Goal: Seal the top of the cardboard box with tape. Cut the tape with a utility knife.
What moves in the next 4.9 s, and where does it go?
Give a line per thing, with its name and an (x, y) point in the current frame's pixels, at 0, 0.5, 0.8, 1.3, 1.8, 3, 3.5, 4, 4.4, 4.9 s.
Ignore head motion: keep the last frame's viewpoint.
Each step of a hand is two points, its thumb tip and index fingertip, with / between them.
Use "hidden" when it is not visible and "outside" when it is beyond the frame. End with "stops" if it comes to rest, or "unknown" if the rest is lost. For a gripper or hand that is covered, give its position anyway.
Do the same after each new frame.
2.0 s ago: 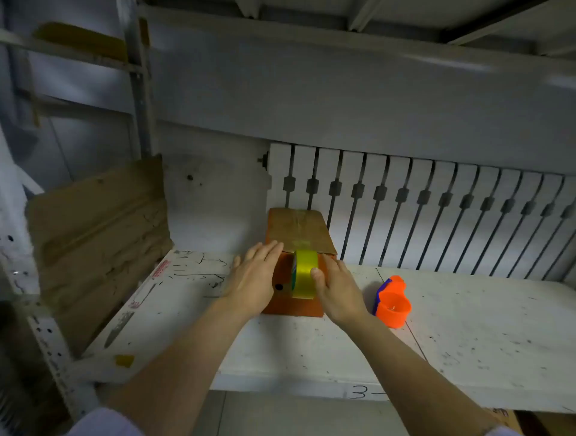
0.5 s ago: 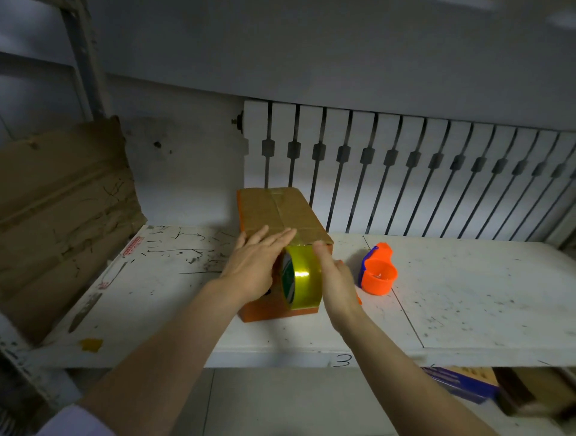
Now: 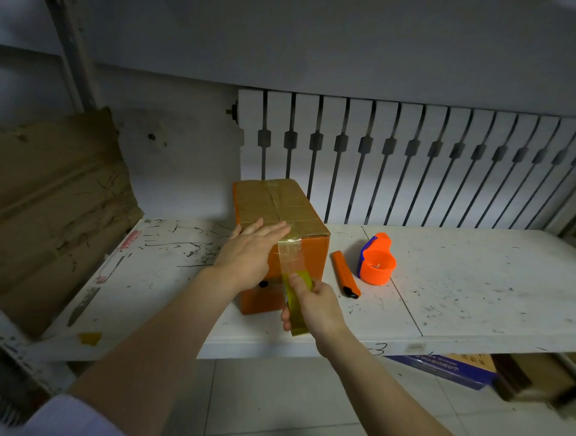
yellow tape roll: (298, 304) (293, 316) (286, 314) (286, 310) (287, 309) (279, 285) (278, 286) (279, 288) (280, 288) (258, 310)
orange utility knife: (345, 274) (345, 274) (345, 274) (336, 269) (333, 288) (306, 254) (305, 246) (299, 250) (312, 252) (311, 292)
left hand: (254, 251)/(291, 216) (254, 249)/(283, 212) (296, 272)/(286, 278) (296, 280)/(298, 274) (295, 278)/(293, 269) (284, 249)/(289, 252) (285, 252)/(284, 251) (286, 252)/(283, 253) (283, 252)/(283, 254) (267, 274)/(265, 273)
right hand: (293, 271)/(286, 287) (294, 293)/(281, 296) (283, 297)/(275, 299) (337, 282)/(338, 254) (342, 292)/(336, 296) (317, 256)/(322, 253) (317, 239)/(314, 225) (312, 242)/(309, 232) (326, 248)/(323, 234) (324, 291)/(324, 281)

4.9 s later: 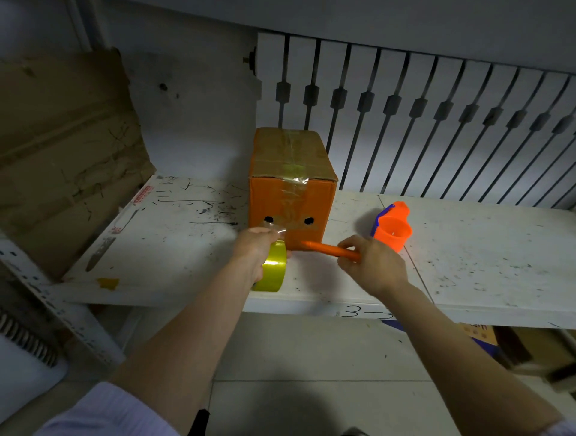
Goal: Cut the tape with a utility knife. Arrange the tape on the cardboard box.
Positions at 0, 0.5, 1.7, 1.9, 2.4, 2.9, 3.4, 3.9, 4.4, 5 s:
yellow tape roll: (272, 267) (251, 278) (225, 328) stops
orange utility knife: (328, 250) (306, 269) (305, 261) stops
left hand: (282, 232)/(280, 231) (265, 245)/(264, 242) (243, 238)/(243, 235) (272, 210)/(273, 198) (294, 173)/(288, 157) (289, 186)/(286, 161) (296, 192)/(286, 163) (277, 203)/(285, 161) (294, 210)/(283, 163) (293, 187)/(285, 162)
right hand: (340, 253)/(339, 244) (312, 266)/(318, 256) (248, 249)/(256, 250) (306, 205)/(309, 202) (301, 176)/(301, 162) (299, 182)/(302, 162) (306, 186)/(302, 163) (294, 208)/(302, 165) (296, 217)/(303, 166) (291, 190)/(301, 166)

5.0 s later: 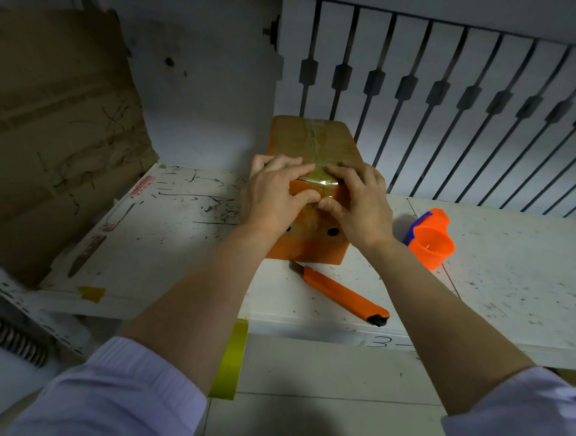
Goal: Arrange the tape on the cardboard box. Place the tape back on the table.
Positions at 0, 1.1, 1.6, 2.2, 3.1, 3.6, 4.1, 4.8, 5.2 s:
yellow tape roll: (229, 360) (229, 360) (229, 360) (226, 362) (203, 352) (230, 351) (272, 367) (286, 357) (295, 363)
left hand: (320, 189)/(311, 157) (311, 213)/(309, 158) (225, 248)/(228, 270) (255, 315)/(241, 311) (225, 300)/(221, 290) (258, 297)/(250, 264) (308, 297)/(282, 275) (286, 280)/(295, 256) (293, 283)/(293, 255)
right hand: (317, 193)/(330, 162) (312, 218)/(334, 162) (306, 249)/(294, 238) (251, 310)/(230, 297) (237, 283)/(236, 296) (261, 271)/(259, 283) (282, 255)/(279, 271) (296, 253)/(293, 270) (298, 258)/(304, 286)

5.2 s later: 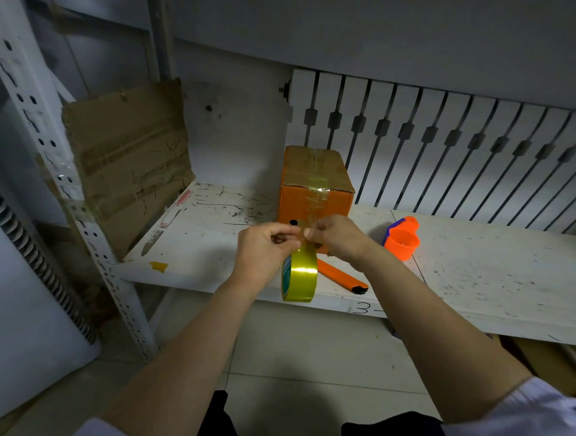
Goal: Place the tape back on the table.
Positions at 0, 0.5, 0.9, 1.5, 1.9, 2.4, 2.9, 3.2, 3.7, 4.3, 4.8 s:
yellow tape roll: (300, 272) (295, 268) (295, 266) (303, 263) (288, 263) (288, 260) (288, 256) (295, 254) (299, 247) (331, 242) (405, 236)
left hand: (299, 241)/(299, 226) (297, 238)/(297, 230) (293, 232)/(293, 223) (295, 230)/(299, 209) (282, 230)/(285, 217) (282, 228)/(284, 218) (286, 216)/(285, 217) (308, 226)/(303, 231) (303, 222)/(297, 228) (323, 228)/(322, 235) (350, 231)/(358, 238)
right hand: (302, 228)/(305, 242) (302, 230)/(305, 240) (307, 239)/(312, 215) (308, 225)/(304, 222) (321, 224)/(314, 221) (291, 229)/(288, 220) (289, 214)/(293, 223) (299, 213)/(301, 223) (302, 225)/(311, 217) (329, 228)/(328, 240) (420, 234)/(410, 231)

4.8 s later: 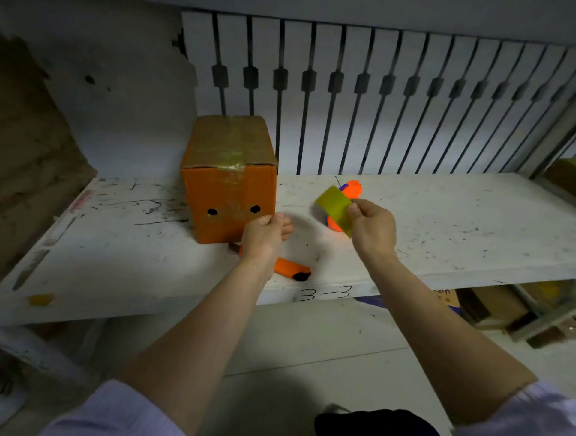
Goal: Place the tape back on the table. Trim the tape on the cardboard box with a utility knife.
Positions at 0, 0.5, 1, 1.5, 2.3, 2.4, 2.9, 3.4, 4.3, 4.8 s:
yellow tape roll: (337, 209) (388, 218) (378, 219) (383, 222) stops
orange utility knife: (277, 264) (277, 264) (277, 264) (271, 264) (268, 258) (273, 258) (280, 256) (280, 251) (309, 217) (307, 210)
left hand: (276, 213)/(288, 218) (303, 205)/(311, 213) (304, 218)/(308, 215) (254, 237)/(259, 238) (236, 262)/(242, 262) (236, 266)/(242, 265) (242, 264)/(248, 264) (245, 266)/(251, 262) (267, 236)/(271, 230) (270, 232)/(277, 229)
right hand: (355, 203)/(346, 200) (390, 216)/(387, 218) (374, 219)/(381, 211) (279, 274)/(284, 263) (270, 257)/(281, 280) (275, 255)/(287, 279) (281, 255)/(296, 279) (282, 256)/(290, 273) (310, 229)/(310, 198) (311, 226)/(308, 209)

